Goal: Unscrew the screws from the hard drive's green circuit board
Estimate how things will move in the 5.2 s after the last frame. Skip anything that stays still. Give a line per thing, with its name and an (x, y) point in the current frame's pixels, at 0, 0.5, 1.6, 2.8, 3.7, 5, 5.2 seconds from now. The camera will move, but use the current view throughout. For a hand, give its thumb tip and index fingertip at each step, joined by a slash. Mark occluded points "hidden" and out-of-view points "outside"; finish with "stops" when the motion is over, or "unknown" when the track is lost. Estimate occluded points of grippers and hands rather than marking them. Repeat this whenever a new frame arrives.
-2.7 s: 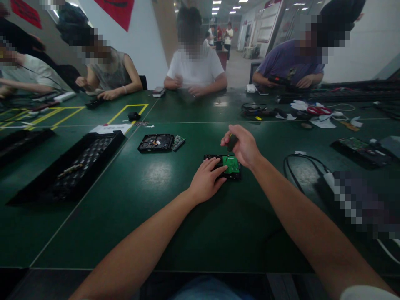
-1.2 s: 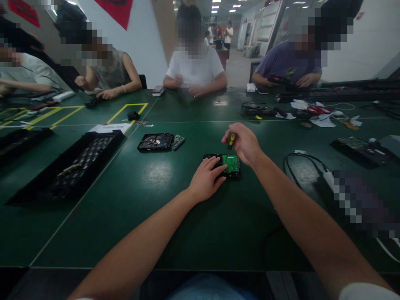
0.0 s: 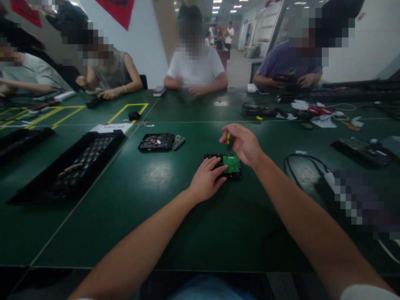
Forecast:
right hand: (229, 125)/(225, 130) (230, 124)/(229, 135) (231, 124)/(228, 134) (240, 114)/(229, 133) (230, 124)/(226, 133) (222, 129)/(225, 134) (229, 123)/(227, 133)

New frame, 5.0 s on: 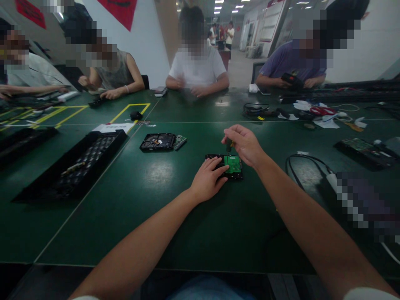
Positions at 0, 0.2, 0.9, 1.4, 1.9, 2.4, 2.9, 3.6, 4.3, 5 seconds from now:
right hand: (224, 130)/(227, 134) (231, 124)/(229, 134) (231, 126)/(231, 134) (229, 126)/(230, 133) (235, 121)/(234, 132) (231, 123)/(226, 134) (233, 122)/(230, 134) (234, 120)/(229, 132) (233, 124)/(229, 133) (239, 118)/(232, 132)

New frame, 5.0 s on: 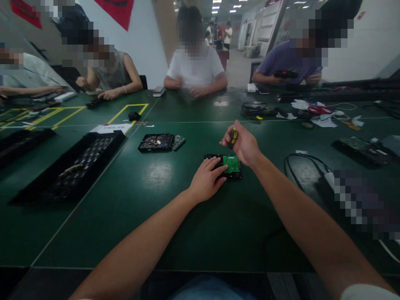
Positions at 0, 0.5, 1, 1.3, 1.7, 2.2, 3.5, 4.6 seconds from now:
right hand: (236, 117)/(230, 131) (232, 121)/(226, 132) (228, 125)/(229, 130) (233, 119)/(227, 131) (228, 123)/(228, 128) (228, 122)/(227, 130) (233, 121)/(229, 132) (229, 123)/(230, 129)

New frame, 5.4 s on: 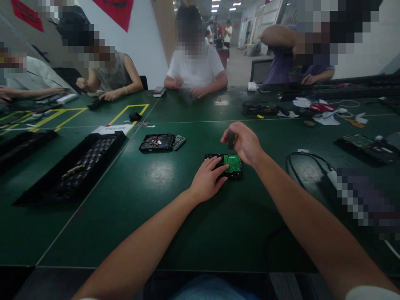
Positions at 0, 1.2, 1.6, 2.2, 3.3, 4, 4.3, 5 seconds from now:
right hand: (230, 123)/(231, 130) (227, 124)/(233, 129) (232, 120)/(229, 129) (238, 115)/(231, 129) (246, 113)/(231, 128) (228, 123)/(229, 131) (225, 126)/(225, 127) (225, 130)/(225, 131)

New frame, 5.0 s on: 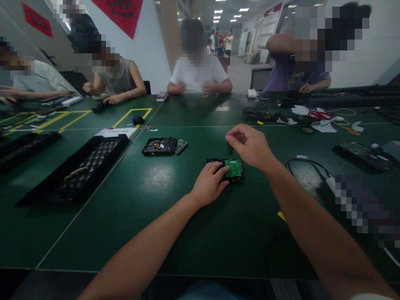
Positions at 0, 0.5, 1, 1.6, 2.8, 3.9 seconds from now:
hard drive with green circuit board: (225, 171) (226, 171) (230, 178) (230, 174) stops
left hand: (227, 181)/(229, 167) (222, 181)/(218, 155) (237, 194)/(221, 166) (240, 184)/(220, 164) (227, 143)/(240, 139) (239, 141)/(235, 144)
right hand: (227, 136)/(227, 137) (226, 140)/(227, 140) (229, 140)/(228, 140) (228, 140)/(228, 140) (235, 159)/(232, 153) (231, 166)/(225, 160)

